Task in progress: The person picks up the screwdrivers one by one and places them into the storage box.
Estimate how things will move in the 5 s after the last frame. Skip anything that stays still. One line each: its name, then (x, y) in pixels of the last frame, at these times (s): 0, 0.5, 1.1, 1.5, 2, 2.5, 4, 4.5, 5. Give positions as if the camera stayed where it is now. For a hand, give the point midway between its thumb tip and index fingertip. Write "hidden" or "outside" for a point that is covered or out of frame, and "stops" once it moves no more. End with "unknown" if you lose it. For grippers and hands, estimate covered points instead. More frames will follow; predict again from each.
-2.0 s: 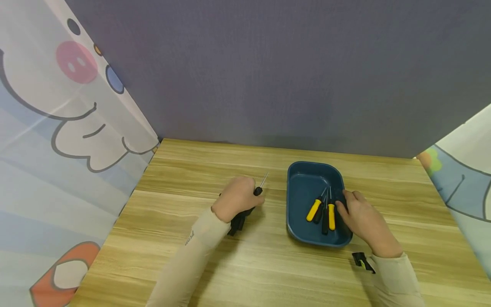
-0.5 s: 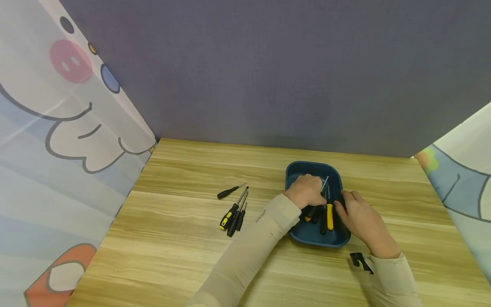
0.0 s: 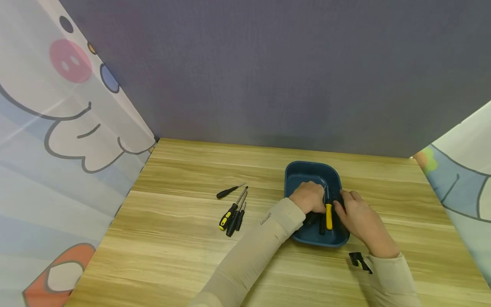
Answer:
black and yellow patterned screwdriver: (230, 213) (230, 213) (230, 213) (230, 213) (230, 213) (230, 213) (233, 207) (238, 201) (260, 195)
left hand: (324, 212) (327, 210) (315, 209) (284, 212) (252, 220) (228, 222) (230, 222) (235, 217) (257, 209)

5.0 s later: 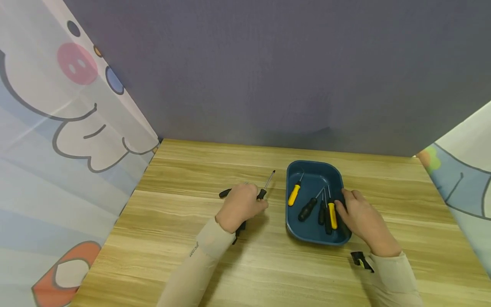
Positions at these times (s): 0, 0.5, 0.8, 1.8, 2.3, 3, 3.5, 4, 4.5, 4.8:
black and yellow patterned screwdriver: (262, 194) (301, 186) (313, 185) (318, 216) (317, 215) stops
small tapered black screwdriver: (225, 193) (225, 193) (225, 193) (225, 193) (225, 193) (225, 193) (225, 193) (225, 193) (233, 189) (233, 187)
left hand: (259, 207) (300, 200) (315, 199) (330, 214) (331, 211) (304, 205) (264, 201) (234, 195) (229, 196) (228, 196)

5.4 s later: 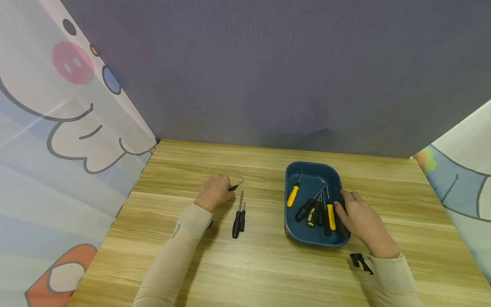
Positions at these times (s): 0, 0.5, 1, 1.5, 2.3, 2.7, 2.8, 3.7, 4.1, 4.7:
small tapered black screwdriver: (233, 188) (247, 184) (282, 177) (322, 184) hidden hidden hidden hidden hidden hidden
left hand: (228, 198) (244, 195) (280, 188) (319, 197) (327, 210) (326, 209) (324, 209) (268, 208) (242, 214) (235, 229)

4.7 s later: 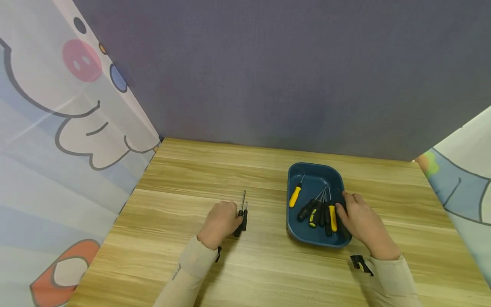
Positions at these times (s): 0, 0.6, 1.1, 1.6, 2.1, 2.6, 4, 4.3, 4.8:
long black screwdriver: (241, 214) (241, 214) (241, 214) (251, 204) (281, 191) (316, 188) (332, 216) stops
left hand: (236, 227) (238, 228) (238, 227) (247, 216) (278, 201) (315, 201) (328, 213) (314, 210) (277, 207)

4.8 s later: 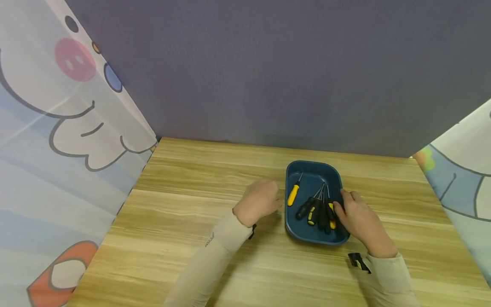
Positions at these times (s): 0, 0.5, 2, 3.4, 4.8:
short slim black screwdriver: (245, 217) (245, 217) (244, 214) (309, 182) hidden
left hand: (276, 206) (246, 214) (243, 224) (308, 194) unknown

